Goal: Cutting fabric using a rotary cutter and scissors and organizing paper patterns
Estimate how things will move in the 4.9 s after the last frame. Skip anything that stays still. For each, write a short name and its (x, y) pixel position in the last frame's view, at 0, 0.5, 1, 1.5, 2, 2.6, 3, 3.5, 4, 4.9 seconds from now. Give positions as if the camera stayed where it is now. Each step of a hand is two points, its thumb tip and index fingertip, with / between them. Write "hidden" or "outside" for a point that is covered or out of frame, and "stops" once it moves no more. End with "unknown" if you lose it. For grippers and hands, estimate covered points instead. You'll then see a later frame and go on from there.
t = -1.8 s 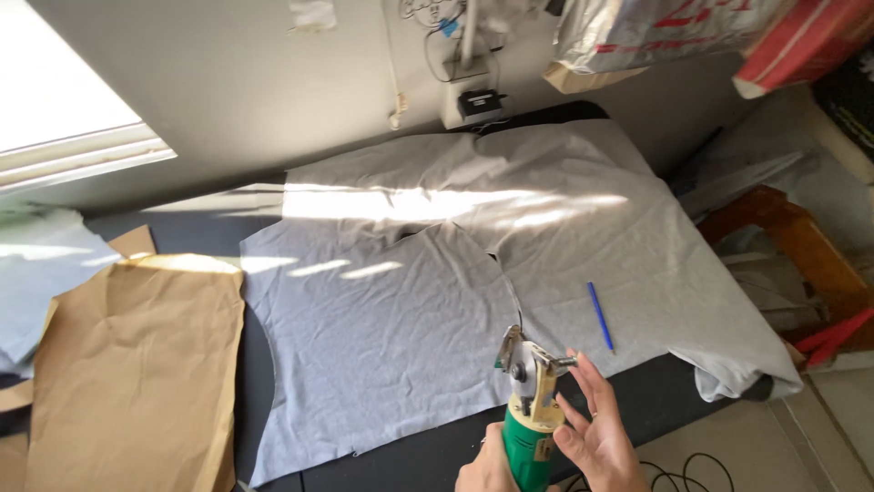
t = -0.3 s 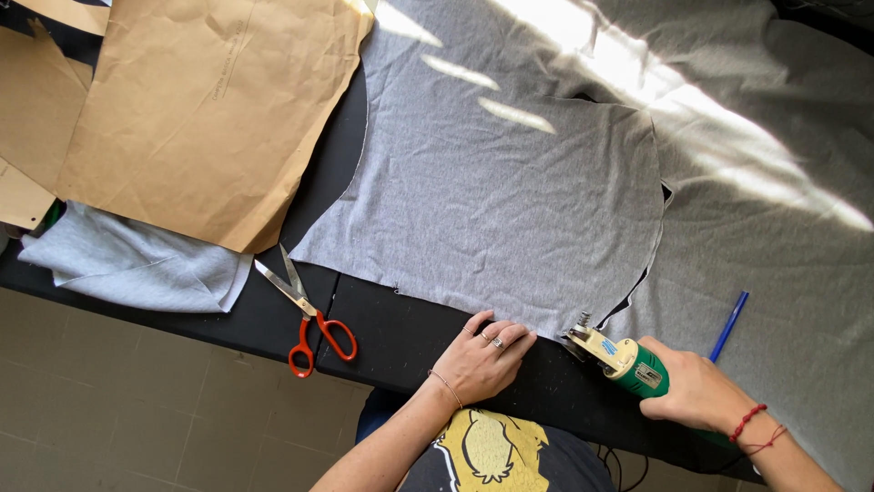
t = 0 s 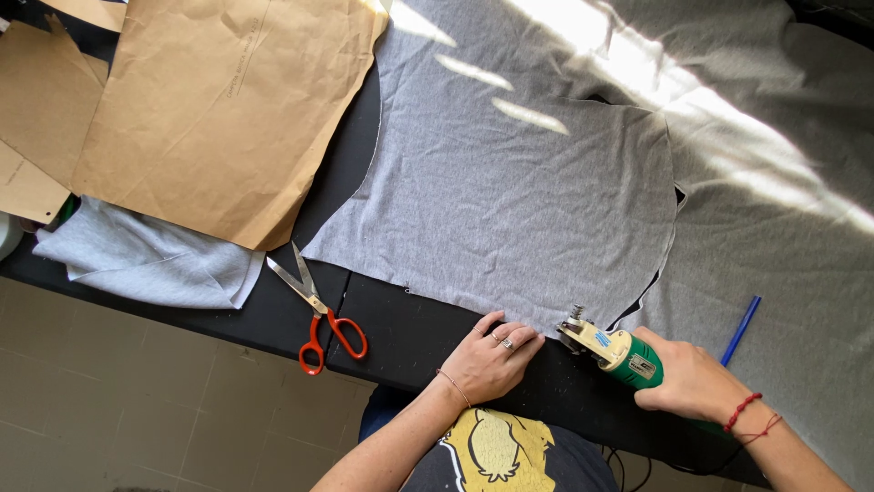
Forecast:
green electric rotary cutter: (617, 354) (582, 330) (534, 306) (469, 283) (389, 257) (361, 311) (324, 300) (317, 253) (331, 181) (382, 140)
long gray fabric scrap strip: hidden hidden hidden hidden hidden (267, 244) (318, 238) (315, 224) (310, 212) (288, 170)
left hand: (527, 356)/(543, 338) (518, 357)/(536, 340) (515, 358)/(530, 340) (517, 359)/(536, 340) (512, 374)/(535, 355) (223, 239)/(207, 245) (278, 249)/(286, 257) (238, 257)/(265, 258) (212, 253)/(242, 252) (202, 243)/(187, 183)
right hand: (644, 399)/(638, 364) (602, 370)/(590, 328) (554, 344)/(546, 307) (485, 323)/(481, 287) (406, 296)/(413, 258) (330, 337)/(365, 321) (296, 287)/(331, 308) (293, 222)/(330, 248) (304, 146)/(342, 166) (361, 133)/(377, 145)

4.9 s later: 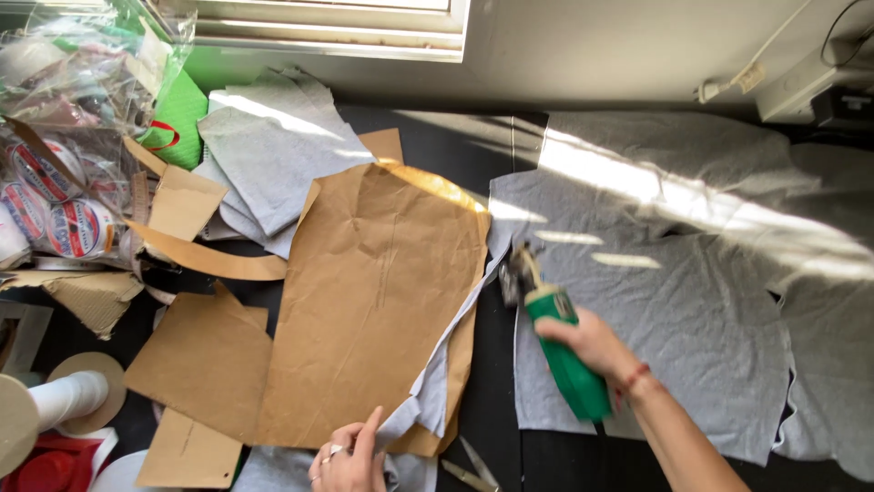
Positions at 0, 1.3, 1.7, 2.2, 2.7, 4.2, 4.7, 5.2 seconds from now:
green electric rotary cutter: (553, 328) (719, 210) (693, 218) (646, 216) (589, 214) hidden (840, 477) (823, 441)
gray fabric sleeve piece: (662, 342) (662, 342) (662, 342) (662, 342) (662, 342) (562, 364) (581, 404) (572, 394)
long gray fabric scrap strip: (437, 362) (427, 389) stops
left hand: (389, 464)/(375, 409) (725, 367)/(733, 358) (668, 266)/(673, 253) (668, 272)/(668, 251) (664, 271)/(663, 251) (686, 432)/(697, 411) (748, 444)/(758, 428) (750, 444)/(763, 424)
right hand: (536, 328)/(543, 330) (758, 221)/(740, 210) (727, 232)/(712, 214) (676, 231)/(660, 215) (618, 229)/(606, 212) unknown

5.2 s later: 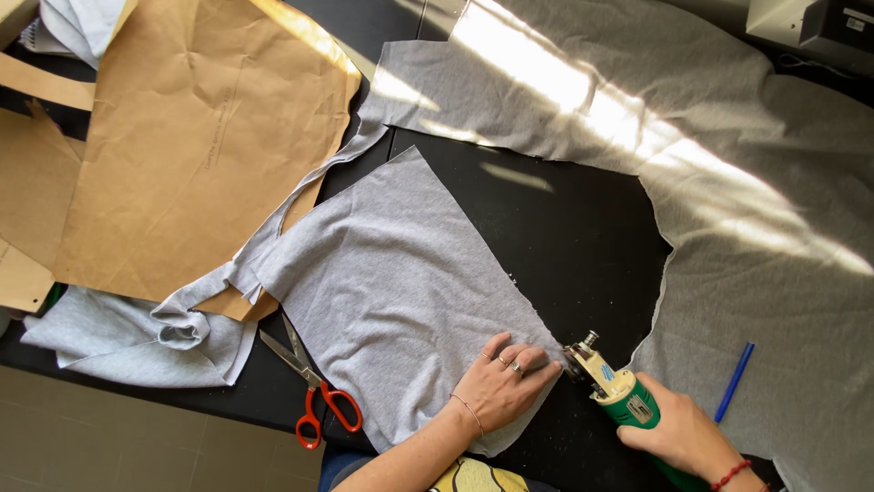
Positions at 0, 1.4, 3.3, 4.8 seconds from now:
long gray fabric scrap strip: (253, 262) (253, 262) (263, 254) (199, 251)
left hand: (540, 379)/(557, 365) (538, 381)/(551, 367) (182, 299)/(143, 282) (43, 343)/(74, 347)
right hand: (623, 433)/(619, 393) (572, 358)/(579, 335) (467, 350)/(475, 359) (316, 418)/(307, 388)

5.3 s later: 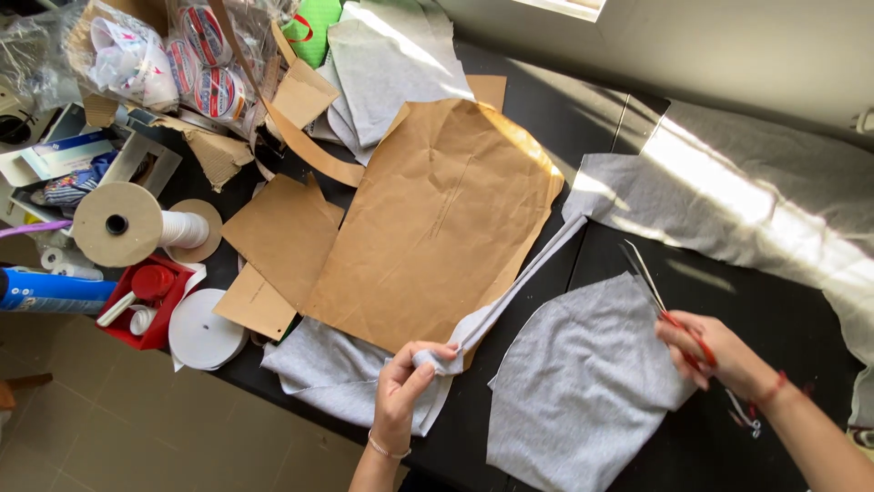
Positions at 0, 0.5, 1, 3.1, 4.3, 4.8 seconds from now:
red-handled scissors: (666, 314) (610, 227) (607, 245) (752, 438) outside outside
long gray fabric scrap strip: (492, 312) (515, 322) (510, 339) hidden hidden hidden
left hand: (430, 366)/(449, 358) (463, 406)/(473, 406) (460, 433)/(472, 431) (327, 358)/(325, 351) unknown
right hand: (652, 334)/(653, 348) (610, 234)/(600, 255) (609, 269)/(602, 263) (730, 463)/(753, 457) outside outside

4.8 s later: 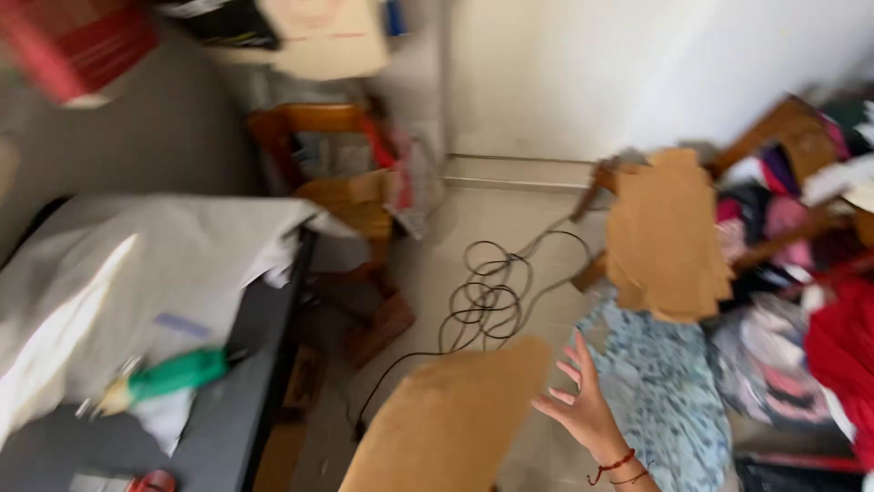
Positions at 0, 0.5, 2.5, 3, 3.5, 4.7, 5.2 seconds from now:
right hand: (536, 395)/(578, 334) (656, 380)/(656, 371) outside outside outside outside (218, 377)/(199, 338)

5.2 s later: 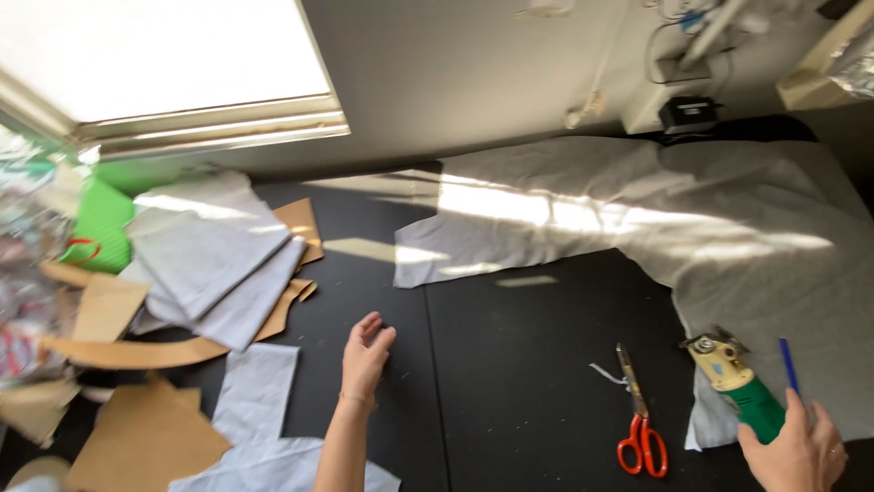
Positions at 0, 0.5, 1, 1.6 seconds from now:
green electric rotary cutter: (742, 390) (699, 406) (515, 455) (543, 471)
large gray fabric sheet: (696, 232) (698, 234) (694, 255) (714, 261)
blue pen: (789, 366) (789, 366) (789, 366) (772, 342)
left hand: (391, 331)/(379, 313) (430, 268)/(416, 267) (423, 339)/(415, 344) (430, 339)/(415, 346)
right hand: (738, 427)/(781, 391) (686, 441)/(709, 409) (559, 481)/(551, 461) (780, 358)/(783, 343)

